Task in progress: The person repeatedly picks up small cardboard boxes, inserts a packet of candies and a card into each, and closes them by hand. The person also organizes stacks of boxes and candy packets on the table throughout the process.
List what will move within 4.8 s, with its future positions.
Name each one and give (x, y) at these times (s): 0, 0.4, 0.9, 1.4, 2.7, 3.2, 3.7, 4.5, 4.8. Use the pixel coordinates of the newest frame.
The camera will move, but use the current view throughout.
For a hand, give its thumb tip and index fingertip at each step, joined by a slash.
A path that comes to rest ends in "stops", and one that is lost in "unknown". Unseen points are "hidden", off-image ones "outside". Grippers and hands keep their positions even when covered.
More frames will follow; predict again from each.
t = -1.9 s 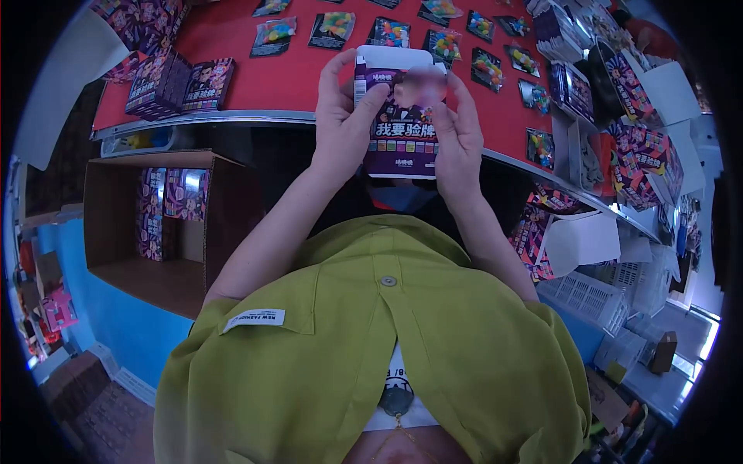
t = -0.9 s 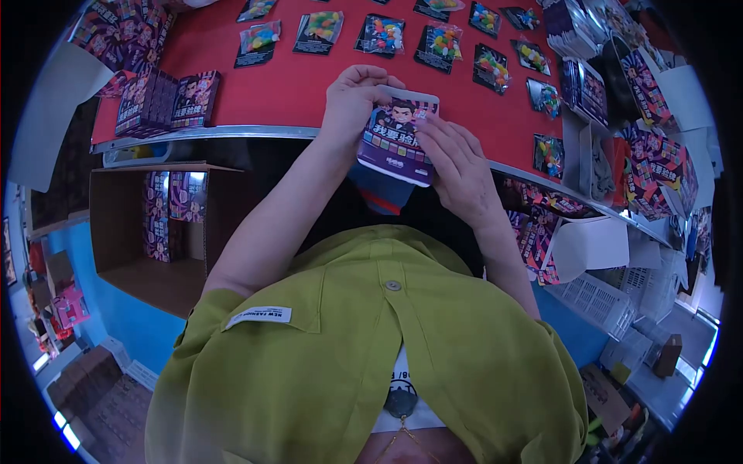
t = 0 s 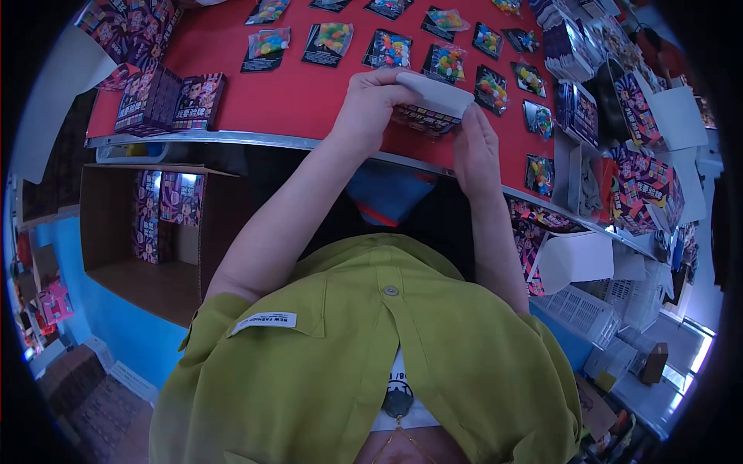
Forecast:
purple printed card box: (430, 108) (431, 112) (430, 110) (423, 104) (342, 94) (364, 107) (377, 95) (384, 99) (381, 103)
candy packet with black card: (388, 50) (388, 50) (388, 50) (388, 50) (406, 29) (392, 40) hidden hidden hidden
left hand: (415, 90)/(424, 78) (413, 114)/(430, 93) (425, 106)/(430, 96) (408, 115)/(405, 81) (347, 80)/(368, 74) (372, 105)/(403, 96) (383, 148)/(399, 89) (385, 104)/(395, 76) (373, 116)/(384, 87)
right hand: (464, 109)/(453, 90) (452, 125)/(449, 102) (448, 120)/(447, 103) (448, 126)/(449, 103) (403, 20)/(415, 9) (386, 25)/(397, 8) (396, 88)/(385, 58) (420, 100)/(414, 74) (409, 104)/(403, 81)

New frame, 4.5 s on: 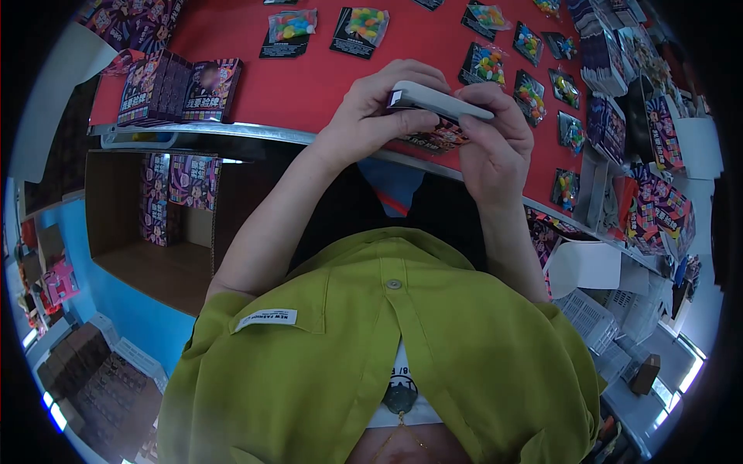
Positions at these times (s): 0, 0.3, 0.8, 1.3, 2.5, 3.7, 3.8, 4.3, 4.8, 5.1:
purple printed card box: (437, 118) (431, 120) (424, 123) (428, 121) (278, 75) (207, 89) stops
purple printed card box: (608, 128) (608, 128) (608, 128) (608, 128) (608, 128) (603, 125) (603, 124) (479, 97) (387, 137) (403, 136)
left hand: (432, 119)/(443, 85) (418, 130)/(431, 96) (410, 128)/(425, 104) (418, 129)/(418, 103) (326, 77)/(312, 25) (239, 57)/(236, 50) (236, 42)/(233, 30) (466, 103)/(453, 62) (394, 143)/(419, 110) (410, 114)/(413, 98)
right hand: (472, 120)/(470, 91) (456, 119)/(453, 93) (440, 134)/(441, 111) (445, 129)/(444, 111) (442, 111)/(443, 83) (604, 113)/(625, 128) (605, 115)/(628, 131) (488, 85)/(508, 46) (392, 134)/(394, 74) (397, 132)/(433, 72)

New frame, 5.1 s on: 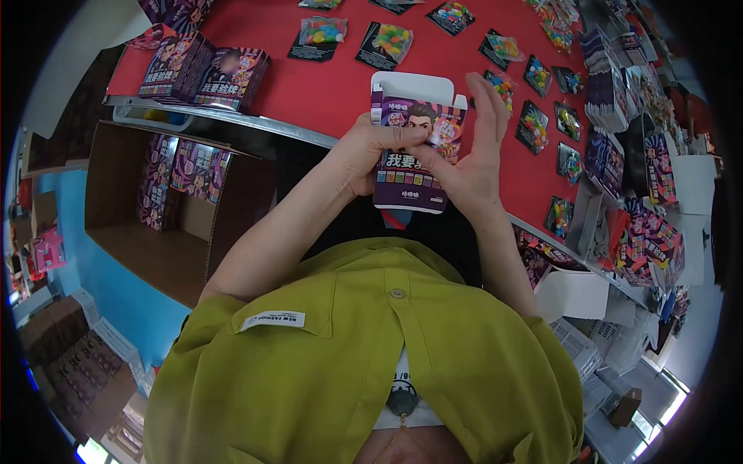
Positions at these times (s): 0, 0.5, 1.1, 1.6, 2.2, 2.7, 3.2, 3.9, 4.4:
purple printed card box: (417, 147) (437, 142) (423, 167) (420, 179) (454, 126) (452, 139) (454, 139) (452, 147) (450, 117)
left hand: (426, 128)/(429, 115) (427, 123)/(411, 86) (430, 123)/(422, 123) (425, 131)/(427, 107) (435, 99)/(442, 90) (432, 150)/(444, 121) (443, 137)/(441, 120) (437, 132)/(442, 116) (438, 97)/(456, 111)
right hand: (412, 143)/(452, 93) (470, 137)/(471, 114) (460, 166)/(457, 141) (443, 198)/(437, 177) (480, 136)/(472, 121) (472, 156)/(474, 145) (468, 151)/(472, 140) (456, 166)/(461, 150) (482, 156)/(483, 141)

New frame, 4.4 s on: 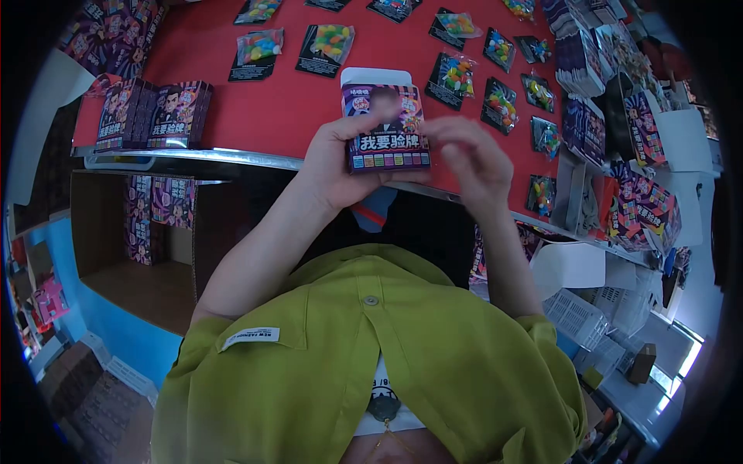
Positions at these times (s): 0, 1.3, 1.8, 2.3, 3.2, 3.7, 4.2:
purple printed card box: (384, 125) (410, 147) (402, 143) (403, 135) (397, 139) (393, 140) (391, 156)
candy packet with black card: (452, 80) (446, 73) (426, 74) (438, 108) hidden hidden hidden
left hand: (377, 99)/(405, 106) (417, 150)/(429, 141) (412, 164)/(421, 128) (407, 179)/(419, 127) (399, 182)/(420, 134) (391, 161)/(403, 125) (377, 147)/(395, 130)
right hand: (439, 153)/(438, 136) (457, 62)/(460, 39) (441, 64)/(456, 37) (452, 106)/(456, 78) (422, 139)/(425, 118) (427, 130)/(418, 109) (412, 157)/(412, 133)

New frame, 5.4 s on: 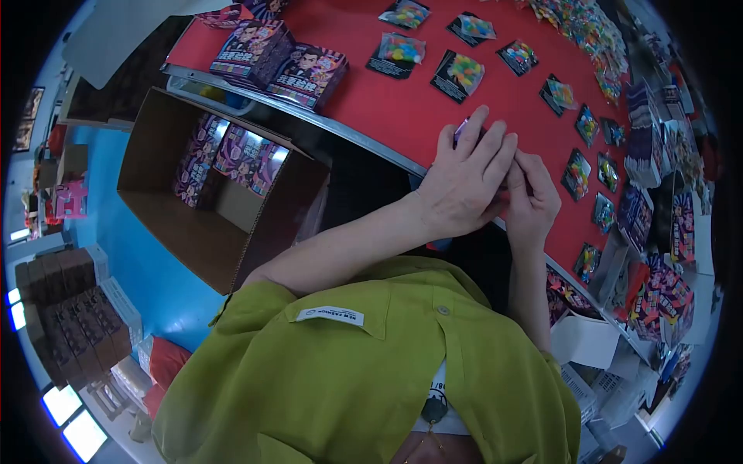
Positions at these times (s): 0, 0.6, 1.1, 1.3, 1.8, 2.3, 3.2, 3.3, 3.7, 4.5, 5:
purple printed card box: (482, 157) (311, 68) (310, 73) (316, 71) (311, 72) stops
purple printed card box: (636, 216) (636, 216) (636, 216) (634, 214) (635, 215) (636, 216) (498, 183) (497, 183) (500, 180) (475, 205) (516, 181)
left hand: (494, 199)/(518, 145) (343, 61)/(337, 56) (340, 56)/(334, 53) (344, 45)/(337, 44) (340, 49)/(340, 40) (431, 62)/(447, 33) (507, 198)/(525, 171) (510, 199)/(522, 173) (512, 170)/(508, 159) (489, 153)/(489, 148) (494, 154)/(504, 155)
right hand: (505, 170)/(509, 149) (531, 175)/(535, 156) (630, 204)/(643, 208) (634, 208)/(650, 225) (636, 210)/(658, 228) (636, 210)/(660, 226) (516, 170)/(525, 146) (516, 170)/(524, 147) (524, 176)/(522, 185) (508, 216)/(512, 188) (510, 205)/(519, 190)

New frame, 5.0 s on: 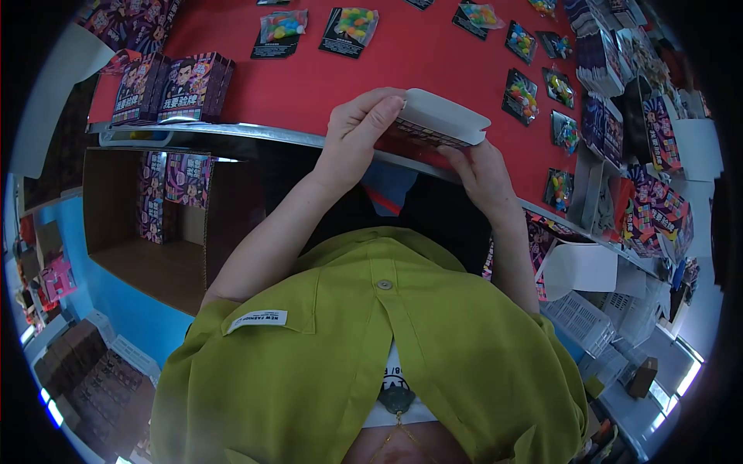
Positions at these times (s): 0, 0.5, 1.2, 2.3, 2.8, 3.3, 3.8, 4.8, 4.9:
purple printed card box: (437, 122) (434, 124) (424, 135) (348, 108) (301, 70) (303, 86) (355, 110) (407, 116) (406, 119)
candy packet with black card: (348, 30) (348, 30) (348, 30) (348, 30) (352, 29) (370, 10) (382, 45) hidden hidden
left hand: (391, 100)/(409, 98) (407, 108)/(435, 100) (418, 131)/(416, 118) (320, 78)/(372, 96) (303, 59)/(321, 51) (315, 84)/(330, 64) (366, 115)/(386, 97) (378, 95)/(396, 86) (377, 104)/(394, 92)
right hand: (440, 150)/(449, 131) (465, 133)/(448, 101) (443, 142)/(442, 121) (387, 132)/(382, 103) (354, 28)/(362, 3) (366, 17)/outside (392, 49)/(391, 22) (445, 115)/(436, 75) (441, 124)/(432, 86)

